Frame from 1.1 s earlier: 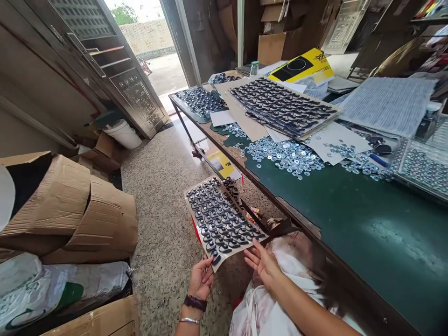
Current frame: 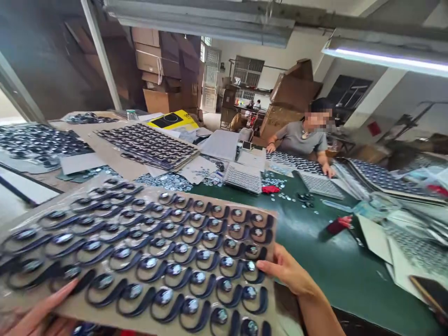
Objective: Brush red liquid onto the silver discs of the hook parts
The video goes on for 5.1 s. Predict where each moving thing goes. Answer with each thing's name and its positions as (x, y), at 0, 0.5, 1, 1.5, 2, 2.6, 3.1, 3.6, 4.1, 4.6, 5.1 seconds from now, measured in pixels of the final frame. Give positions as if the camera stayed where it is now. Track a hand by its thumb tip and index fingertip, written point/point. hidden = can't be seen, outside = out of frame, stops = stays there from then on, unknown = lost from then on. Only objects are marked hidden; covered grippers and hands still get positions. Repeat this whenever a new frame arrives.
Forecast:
red squeeze bottle: (339, 225) (339, 225) (301, 196) (268, 171) (243, 167) (242, 172) (238, 180) stops
metal tweezers: hidden hidden (183, 251) (183, 214) (222, 188) (226, 189) stops
cardboard sheet of hook parts: (150, 257) (260, 244) (269, 242) (269, 230) stops
right hand: (260, 264)/(250, 245) (339, 248)/(341, 234) (333, 211)/(332, 217) (270, 161)/(263, 171) (241, 165)/(239, 174) (235, 175)/(236, 175) (231, 185)/(232, 184) (230, 185)/(231, 184) (231, 183)/(232, 183) stops

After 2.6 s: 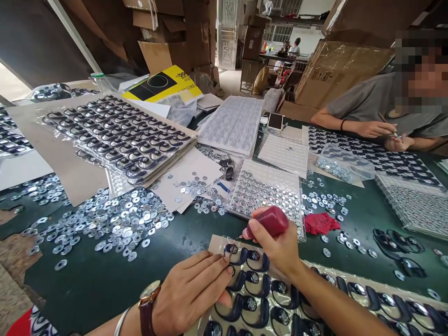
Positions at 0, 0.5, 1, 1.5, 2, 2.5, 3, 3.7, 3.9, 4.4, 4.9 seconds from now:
red squeeze bottle: (269, 224) (259, 234) (257, 233) (259, 230) (261, 230) (261, 231) (257, 234) (262, 253) (260, 254) (259, 253) (261, 250)
metal tweezers: (228, 260) (229, 259) (229, 259) (229, 257) (229, 257) (228, 256) (200, 252) (223, 296) (224, 294) (225, 294) (226, 290)
left hand: (229, 295)/(234, 272) (229, 296)/(234, 277) (229, 297)/(234, 278) (228, 294)/(233, 276) (228, 293)/(233, 276) (221, 279)/(230, 268) (209, 251)/(221, 253) outside/(229, 323) outside/(230, 320) outside/(231, 318) (224, 331)/(232, 315)
right hand: (251, 223)/(254, 218) (241, 238)/(244, 230) (239, 237)/(243, 230) (241, 233)/(245, 230) (244, 233)/(247, 232) (245, 233)/(245, 236) (241, 238)/(241, 235) (246, 251)/(247, 248) (243, 255)/(244, 251) (242, 254)/(243, 253) (244, 250)/(244, 251)

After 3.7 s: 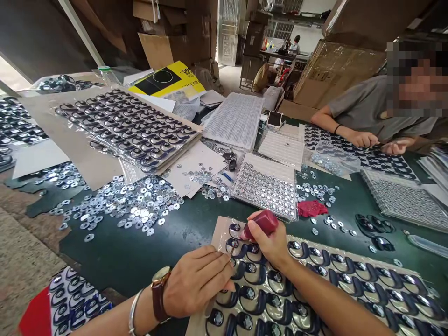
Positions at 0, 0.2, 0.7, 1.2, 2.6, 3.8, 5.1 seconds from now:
red squeeze bottle: (262, 224) (260, 225) (259, 225) (260, 223) (337, 231) stops
metal tweezers: (231, 255) (231, 256) (232, 255) (232, 252) (191, 271) (210, 281) (214, 249)
left hand: (233, 283)/(236, 272) (232, 283)/(236, 272) (233, 283)/(237, 271) (232, 279)/(238, 269) (195, 270)/(208, 270) (226, 278)/(229, 271) (225, 252)/(228, 247)
right hand: (249, 224)/(249, 223) (246, 227)/(246, 225) (245, 227)/(245, 227) (247, 224)/(246, 226) (285, 253)/(279, 242) (248, 273)/(239, 257) (245, 257)/(238, 244)

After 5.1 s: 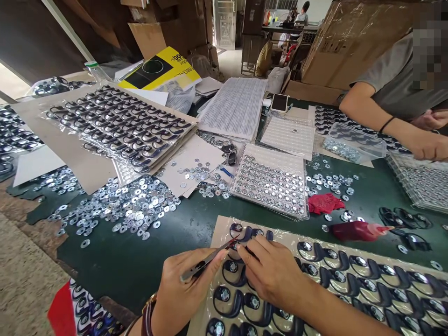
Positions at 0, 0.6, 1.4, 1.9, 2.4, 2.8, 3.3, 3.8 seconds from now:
metal tweezers: (208, 259) (203, 262) (204, 264) (207, 264) (208, 266) (215, 258) (210, 253) (201, 247)
left hand: (222, 261)/(224, 257) (219, 259)/(223, 254) (213, 267)/(220, 258) (215, 267)/(222, 258) (217, 268)/(224, 259) (227, 260)/(233, 255) (221, 256)/(227, 250) (209, 246)/(219, 248)
right hand: (246, 264)/(238, 248) (247, 264)/(239, 249) (250, 267)/(238, 247) (249, 267)/(238, 246) (249, 267)/(238, 246) (251, 265)/(238, 247) (251, 267)/(238, 247) (255, 267)/(238, 248)

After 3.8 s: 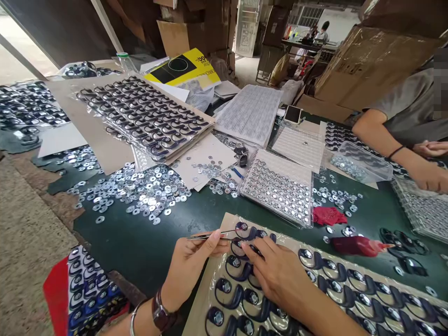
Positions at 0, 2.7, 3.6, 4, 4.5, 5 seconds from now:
red squeeze bottle: (357, 245) (378, 234) (277, 226) stops
metal tweezers: (211, 236) hidden (240, 249) stops
right hand: (257, 264)/(243, 244) (378, 226)/(373, 226) (266, 225)/(263, 224) (263, 224)/(261, 223) (261, 226)/(262, 228) (262, 227)/(262, 231)

